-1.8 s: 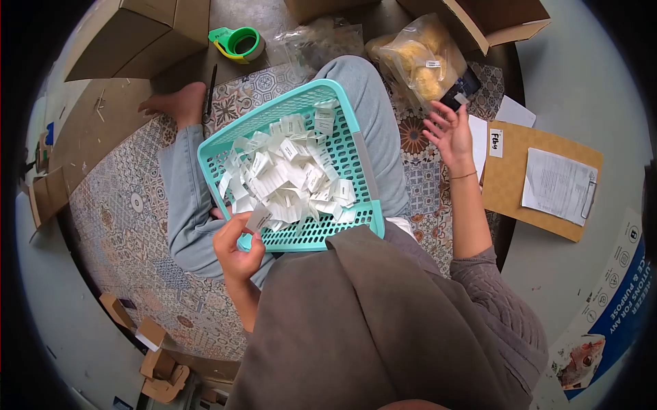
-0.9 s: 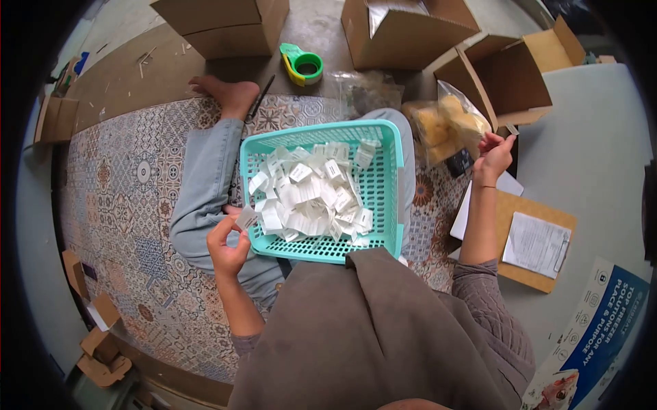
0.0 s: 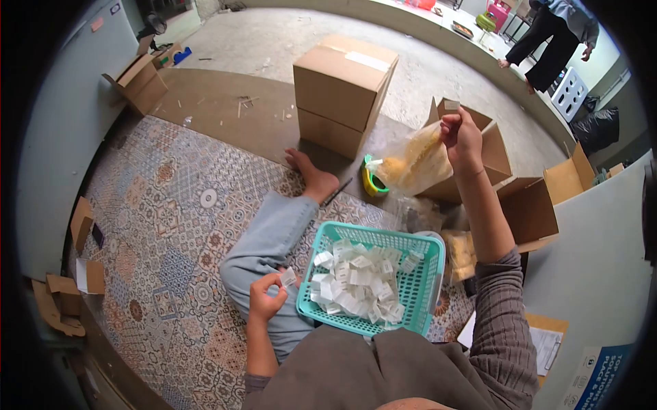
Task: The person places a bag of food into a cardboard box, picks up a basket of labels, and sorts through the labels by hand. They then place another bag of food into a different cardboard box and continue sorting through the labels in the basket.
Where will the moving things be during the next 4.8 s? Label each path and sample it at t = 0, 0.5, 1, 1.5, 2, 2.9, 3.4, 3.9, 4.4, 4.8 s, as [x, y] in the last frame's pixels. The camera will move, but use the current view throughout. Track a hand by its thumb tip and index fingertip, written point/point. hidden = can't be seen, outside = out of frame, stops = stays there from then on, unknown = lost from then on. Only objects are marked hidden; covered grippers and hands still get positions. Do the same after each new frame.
clear bag of yellow buns: [416, 162] [408, 100] [543, 215] [509, 218] [507, 220] [507, 220] [507, 220] [507, 220] hidden hidden
clear bag of yellow buns: [460, 254] [460, 254] [460, 254] [460, 254] [460, 254] [459, 253] [471, 264] [543, 208] [507, 209] [506, 215]
small white label: [288, 277] [276, 280] [307, 256] [323, 251] [330, 258] [327, 260] [319, 244] [361, 230] [317, 241] [418, 227]
small white sticker: [452, 105] [480, 71] [577, 187] [523, 210] [504, 229] [466, 259] hidden hidden hidden hidden
left hand: [283, 289]/[280, 286] [272, 293]/[270, 290] [301, 267]/[298, 266] [316, 264]/[316, 263] [324, 268]/[324, 264] [321, 271]/[323, 266] [313, 253]/[311, 252] [353, 240]/[352, 238] [313, 251]/[311, 248] [416, 242]/[418, 238]
right hand: [461, 107]/[448, 118] [490, 78]/[474, 77] [582, 187]/[571, 193] [529, 210]/[527, 216] [484, 258]/[485, 258] [472, 268]/[463, 270] [483, 264]/[490, 267] [563, 212]/[562, 214] [533, 206]/[538, 208] [461, 242]/[467, 234]

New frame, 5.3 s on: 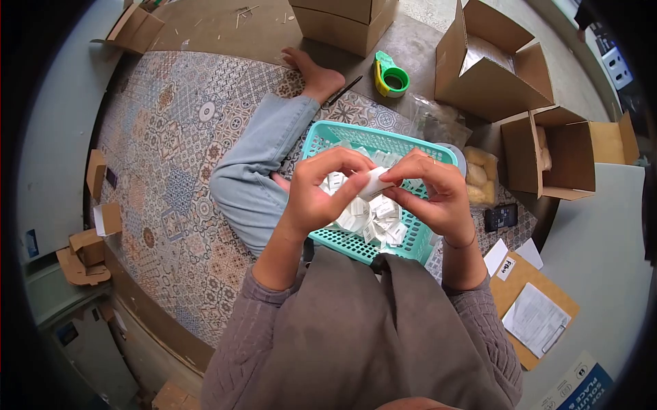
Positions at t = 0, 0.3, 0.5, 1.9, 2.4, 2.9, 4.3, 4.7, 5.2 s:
turquoise basket of labels: [375, 197] [375, 197] [375, 197] [375, 197] [375, 197] [375, 197] [370, 189] [442, 84] [600, 61]
clear bag of yellow buns: [479, 176] [479, 176] [479, 176] [479, 176] [481, 174] [528, 225] [546, 157] stops
small white label: [375, 181] [389, 160] outside [484, 187] [486, 181] [532, 229] hidden hidden hidden
left hand: [367, 180]/[368, 172] [383, 143]/[379, 152] outside/[484, 4] [254, 131]/[241, 133] [253, 132]/[241, 137] [253, 133]/[242, 137] [288, 146]/[298, 152] [238, 103]/[250, 94] [264, 118]/[257, 131]
right hand: [390, 193]/[386, 179] [401, 173]/[398, 157] [522, 27]/[513, 12] [483, 189]/[499, 196] [486, 185]/[489, 194] [534, 230]/[553, 225] [428, 224]/[452, 184] [520, 187]/[519, 156] [630, 158]/[617, 142]

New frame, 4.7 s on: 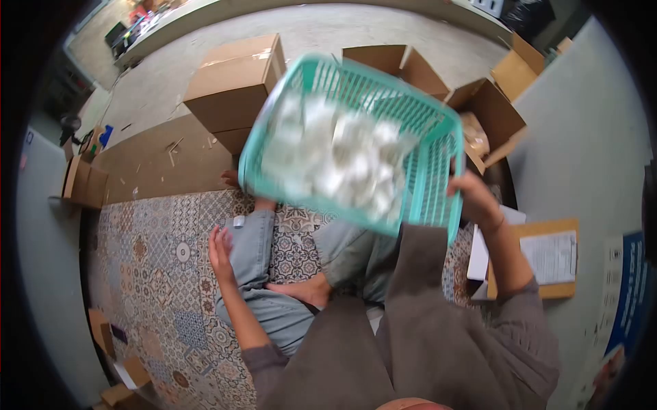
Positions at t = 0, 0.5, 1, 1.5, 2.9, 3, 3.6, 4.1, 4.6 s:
turquoise basket of labels: [352, 149] [453, 31] outside [340, 67] [307, 68] stops
clear zip bag of dark food: [372, 173] [372, 173] [372, 173] [372, 173] [372, 173] [372, 173] [372, 165] [467, 134] [520, 122]
left hand: [211, 239]/[216, 227] [235, 241]/[233, 254] [250, 214]/[238, 215] [240, 221]/[232, 217] [280, 276]/[282, 272] [268, 267]/[270, 262] [329, 202]/[319, 193] [366, 199]/[359, 191] [378, 185]/[371, 178]
right hand: [449, 186]/[437, 163] [519, 87]/[505, 84] [331, 2]/[357, 19] [329, 76]/[327, 82] [326, 243]/[319, 231] [350, 187]/[349, 173] [396, 177]/[402, 169] [483, 143]/[488, 133] [532, 124]/[535, 126]

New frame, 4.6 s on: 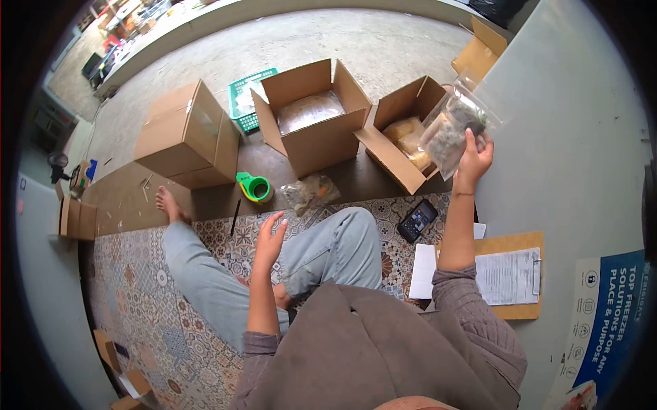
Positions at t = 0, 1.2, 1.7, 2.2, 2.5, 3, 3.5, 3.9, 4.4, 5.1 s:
clear bag of yellow buns: [409, 140] [409, 140] [413, 142] [400, 144] [399, 147] [394, 149] stops
clear zip bag of dark food: [459, 127] [389, 267] [389, 270] [390, 271] [391, 269] [386, 263] [381, 255] [402, 166] [434, 130] [412, 143]
left hand: [285, 224]/[283, 215] [402, 159]/[401, 154] [438, 158]/[436, 147] [432, 142]/[424, 138] [429, 134]/[425, 124] [436, 154]/[432, 152] [208, 232]/[206, 230] [194, 278]/[183, 286] [202, 265]/[197, 276] [191, 263]/[187, 270]
right hand: [470, 130]/[477, 131] [400, 263]/[390, 260] [400, 266]/[388, 263] [398, 267]/[388, 266] [397, 269]/[387, 268] unknown

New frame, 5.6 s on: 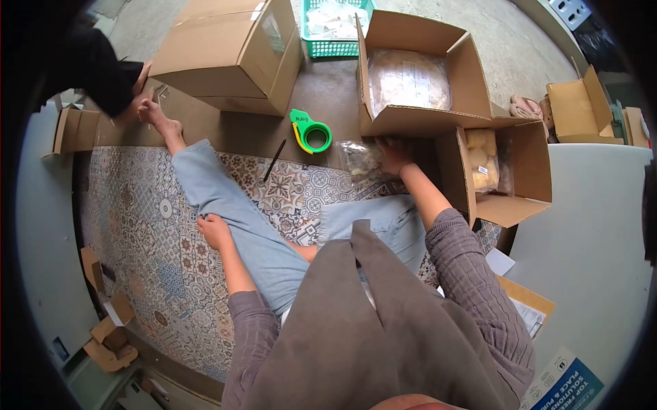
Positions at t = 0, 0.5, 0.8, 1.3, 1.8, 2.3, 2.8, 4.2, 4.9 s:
turquoise basket of labels: [336, 25] [336, 25] [336, 25] outside [224, 29] [280, 233] [297, 196] stops
left hand: [206, 217]/[199, 217] [210, 216]/[202, 216] [206, 223]/[199, 223] [203, 227]/[201, 228] [209, 234]/[207, 229] [201, 244]/[206, 237] [213, 233]/[194, 235] stops
right hand: [377, 169]/[378, 137] [332, 154]/[333, 137] [327, 40]/[322, 53] [332, 3]/[336, 6] [367, 148]/[367, 105] [347, 259]/[345, 230] [368, 212]/[383, 193] [428, 223]/[433, 216] [427, 221]/[435, 212]

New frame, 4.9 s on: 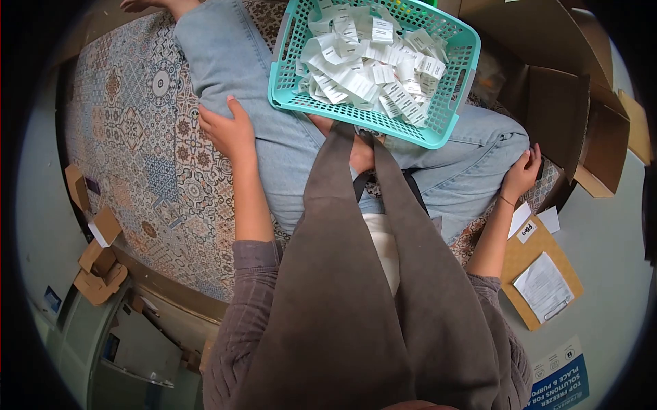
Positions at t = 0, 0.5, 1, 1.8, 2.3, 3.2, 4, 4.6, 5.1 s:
right hand: [528, 151]/[534, 144] [421, 88]/[413, 74] [344, 66]/[329, 55] [382, 71]/[385, 57] [368, 47]/[362, 36] [399, 67]/[401, 49] [395, 64]/[392, 56] [394, 78]/[395, 73] [390, 54]/[389, 47]

